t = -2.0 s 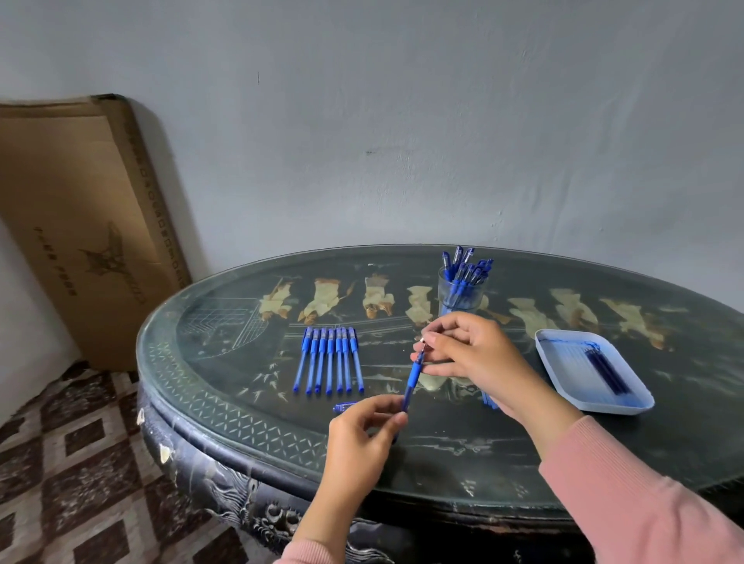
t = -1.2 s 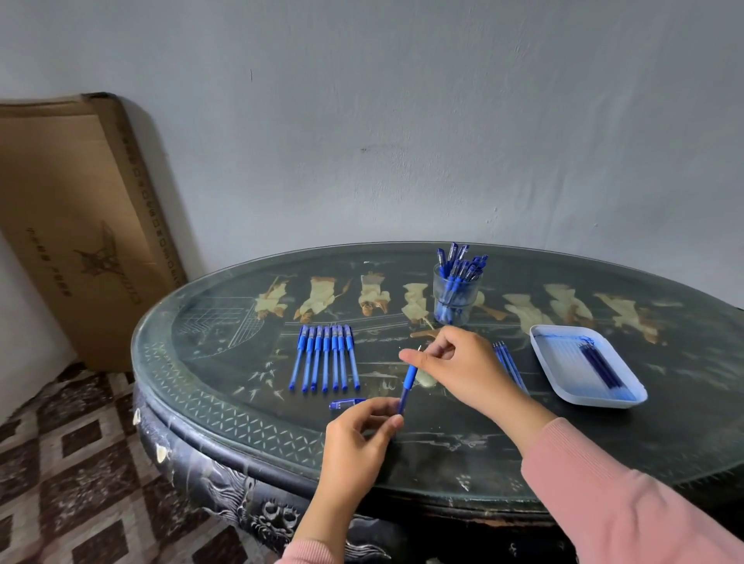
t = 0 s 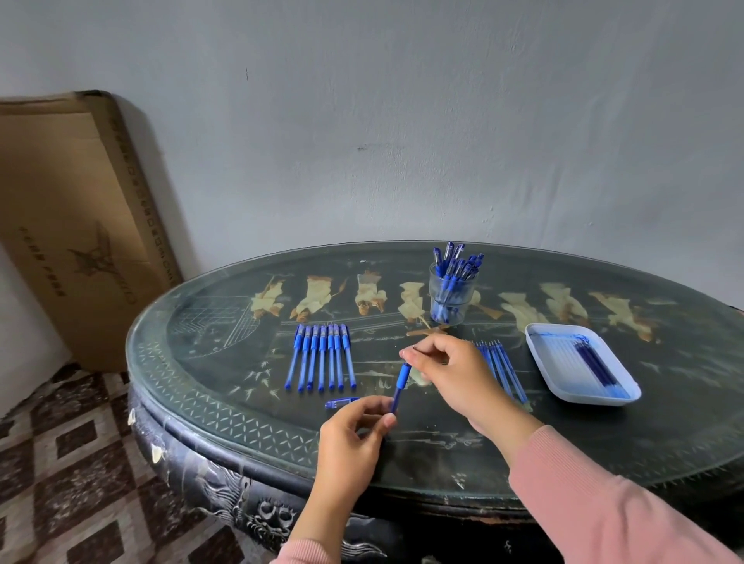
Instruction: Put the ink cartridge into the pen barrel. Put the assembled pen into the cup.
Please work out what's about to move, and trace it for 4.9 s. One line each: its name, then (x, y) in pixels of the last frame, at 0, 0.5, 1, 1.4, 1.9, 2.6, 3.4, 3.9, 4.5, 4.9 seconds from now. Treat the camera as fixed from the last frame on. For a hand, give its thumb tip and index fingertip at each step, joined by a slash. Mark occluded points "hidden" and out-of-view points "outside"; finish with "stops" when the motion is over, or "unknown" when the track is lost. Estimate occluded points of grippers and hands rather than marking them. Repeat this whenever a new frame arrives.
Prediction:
blue pen with rubber grip: (398, 392) (293, 370) (281, 366) (310, 369) (415, 379) (412, 376) (414, 369) (495, 218) (453, 278) hidden
blue pen cap: (339, 402) (339, 402) (342, 403) (399, 377) (448, 322) (424, 337) (426, 333) (520, 188) (461, 252) hidden
small silver pen tip cone: (409, 355) (288, 329) (279, 328) (313, 331) (425, 343) hidden hidden hidden hidden hidden
left hand: (392, 425)/(395, 410) (298, 395)/(296, 384) (284, 393)/(284, 382) (315, 399)/(314, 388) (411, 414)/(414, 400) (406, 415)/(410, 401) (407, 412)/(409, 399) (295, 385)/(284, 374) (280, 395)/(274, 387) (280, 392)/(273, 385)
right hand: (404, 354)/(403, 363) (381, 391)/(374, 385) (343, 404)/(344, 398) (400, 389)/(397, 370) (436, 324)/(431, 317) (409, 345)/(413, 349) (413, 338)/(417, 348) (511, 192)/(529, 183) (463, 249)/(467, 257) (413, 280)/(414, 282)

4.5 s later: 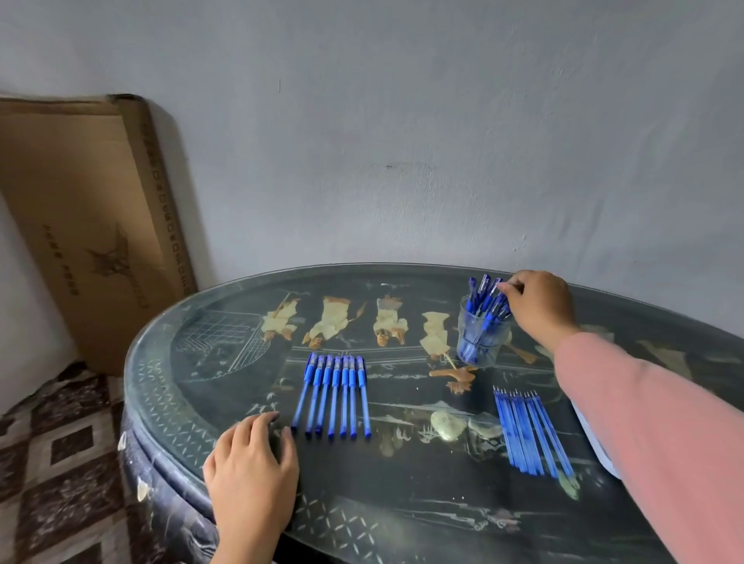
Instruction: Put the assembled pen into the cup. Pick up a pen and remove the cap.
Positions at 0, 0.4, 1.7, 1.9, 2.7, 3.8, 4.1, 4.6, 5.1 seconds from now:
blue pen with rubber grip: (364, 398) (364, 398) (443, 445) (467, 479) (476, 484) (475, 487) (476, 485) (474, 488) (472, 490)
blue pen cap: (360, 367) (360, 367) (409, 430) (429, 473) (428, 479) (371, 477) (381, 488) (409, 516) (409, 516)
left hand: (285, 438)/(279, 427) (285, 435)/(278, 425) (380, 448)/(371, 405) (440, 475)/(449, 465) (409, 462)/(423, 473) (367, 481)/(355, 453) (438, 502)/(433, 465) (441, 478)/(433, 499) (438, 496)/(437, 468)
right hand: (502, 285)/(505, 294) (445, 319)/(446, 320) (468, 471)/(469, 466) (485, 494)/(488, 487) (484, 493)/(477, 491) (473, 498)/(467, 489) (474, 496)/(466, 485) (469, 502)/(465, 478) (470, 502)/(465, 488)

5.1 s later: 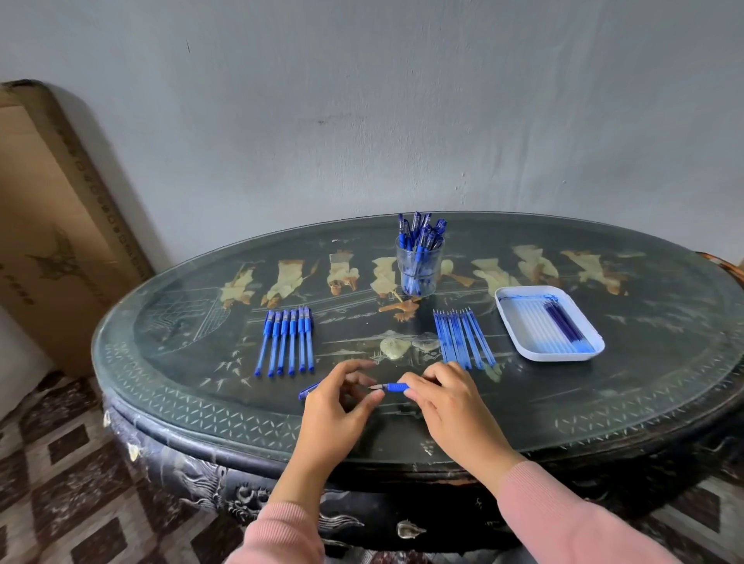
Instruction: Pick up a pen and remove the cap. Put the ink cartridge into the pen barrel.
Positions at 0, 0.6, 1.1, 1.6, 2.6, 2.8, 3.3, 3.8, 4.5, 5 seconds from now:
blue pen with rubber grip: (408, 388) (409, 388) (409, 386) (406, 385) (396, 374) (393, 375) (393, 374) (393, 373) (390, 368) (401, 373)
small silver pen tip cone: (377, 387) (378, 386) (359, 386) hidden hidden hidden hidden hidden (317, 399) (317, 399)
left hand: (380, 398)/(376, 377) (379, 393)/(378, 388) (357, 374)/(356, 410) (353, 374)/(353, 406) (310, 393)/(308, 393) (311, 412)/(313, 404) (311, 402)/(319, 395) (322, 392)/(315, 382) (402, 398)/(388, 384) (405, 405)/(398, 394)
right hand: (410, 399)/(405, 390) (410, 401)/(403, 387) (411, 400)/(405, 388) (437, 404)/(393, 375) (441, 404)/(391, 362) (442, 404)/(392, 362) (440, 405)/(392, 362) (440, 403)/(394, 358) (389, 359)/(386, 353) (409, 284)/(397, 297)

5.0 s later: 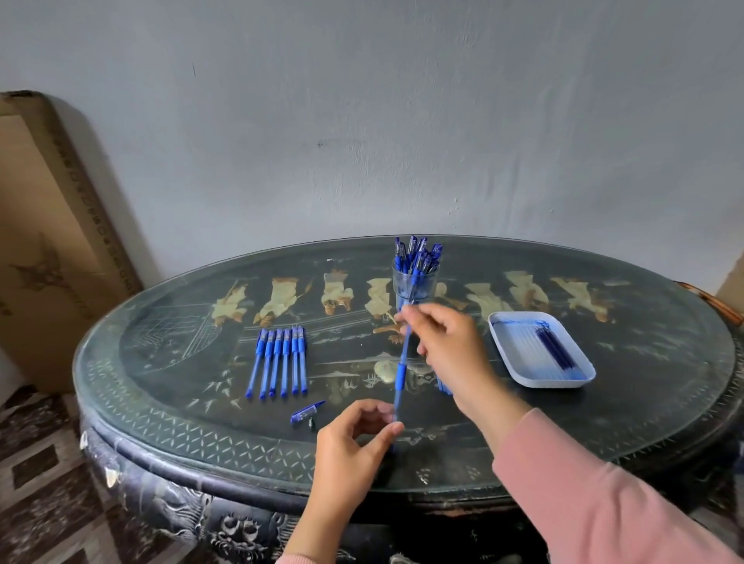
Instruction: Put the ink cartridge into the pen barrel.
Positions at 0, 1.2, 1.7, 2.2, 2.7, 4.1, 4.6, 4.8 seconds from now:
blue pen with rubber grip: (398, 398) (364, 380) (365, 378) (368, 379) (370, 381) (371, 382) (385, 386) (385, 388)
light blue ink cartridge: (407, 337) (429, 353) (406, 363) stops
dark blue ink cartridge: hidden hidden hidden hidden hidden hidden (440, 291) (412, 302)
left hand: (401, 431)/(395, 419) (373, 407)/(366, 400) (373, 408)/(367, 398) (376, 410)/(369, 400) (376, 409)/(369, 400) (377, 411)/(372, 402) (385, 415)/(383, 405) (387, 416)/(386, 405)
right hand: (407, 309)/(396, 320) (419, 352)/(439, 345) (470, 321)/(474, 329) (561, 358)/(559, 355) (560, 358)/(558, 354) (558, 357)/(555, 354) (441, 301)/(436, 302) (416, 302)/(415, 302)

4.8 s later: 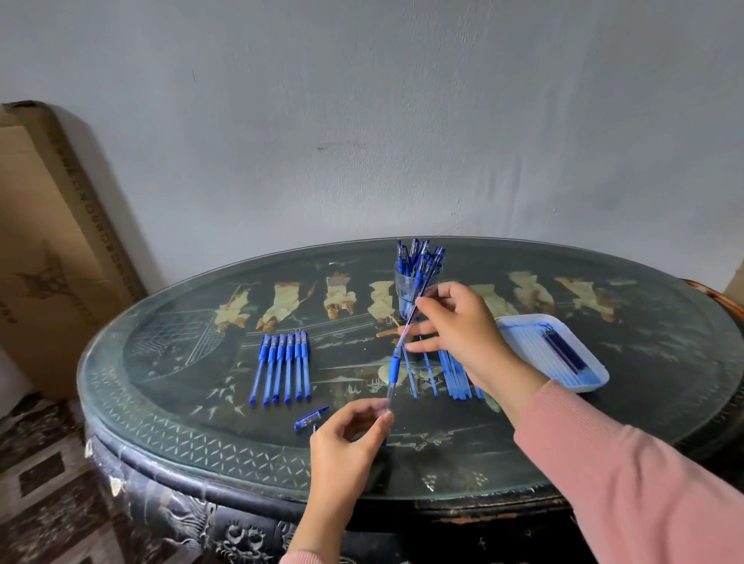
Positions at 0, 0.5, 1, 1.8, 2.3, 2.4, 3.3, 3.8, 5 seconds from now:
blue pen with rubber grip: (389, 393) (391, 394) (392, 393) (248, 381) (289, 392) (323, 388) (367, 398) (365, 399) (360, 395)
small silver pen tip cone: (315, 428) (315, 428) (315, 428) (315, 428) (335, 385) (359, 353) (377, 350) (373, 358) (364, 355)
left hand: (391, 422)/(390, 411) (391, 422)/(389, 411) (392, 422)/(391, 411) (262, 409)/(256, 399) (295, 421)/(289, 410) (325, 420)/(322, 408) (363, 429)/(366, 415) (361, 429)/(364, 415) (359, 427)/(359, 417)
right hand: (419, 306)/(418, 306) (416, 302)/(415, 300) (408, 312)/(409, 309) (330, 420)/(326, 418) (338, 391)/(339, 394) (366, 354)/(363, 354) (377, 346)/(374, 345) (362, 356)/(366, 344) (364, 355)/(358, 348)

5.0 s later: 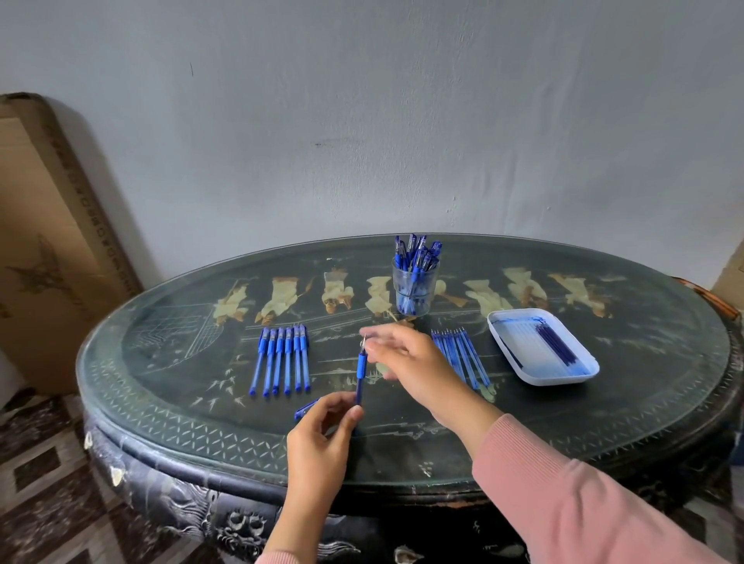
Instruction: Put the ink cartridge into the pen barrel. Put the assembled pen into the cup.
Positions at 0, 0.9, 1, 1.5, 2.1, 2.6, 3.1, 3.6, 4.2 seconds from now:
blue pen with rubber grip: (359, 385) (265, 382) (262, 382) (349, 376) (364, 378) (362, 377) (426, 261) (411, 272) (410, 276)
blue pen cap: (306, 410) (306, 410) (305, 411) (375, 317) (371, 340) (367, 342) (443, 225) (417, 238) (415, 248)
small silver pen tip cone: (364, 345) (243, 344) (239, 346) (356, 335) hidden hidden hidden hidden hidden
left hand: (358, 416)/(358, 406) (276, 409)/(272, 400) (276, 410)/(271, 401) (346, 408)/(346, 397) (359, 415)/(362, 404) (357, 416)/(361, 404) (362, 417)/(357, 397) stops
right hand: (364, 346)/(358, 339) (318, 407)/(305, 389) (311, 412)/(304, 402) (385, 320)/(385, 308) (372, 345)/(371, 336) (367, 345)/(368, 337) (443, 238)/(452, 215) (419, 238)/(424, 232) (425, 265)/(424, 243)

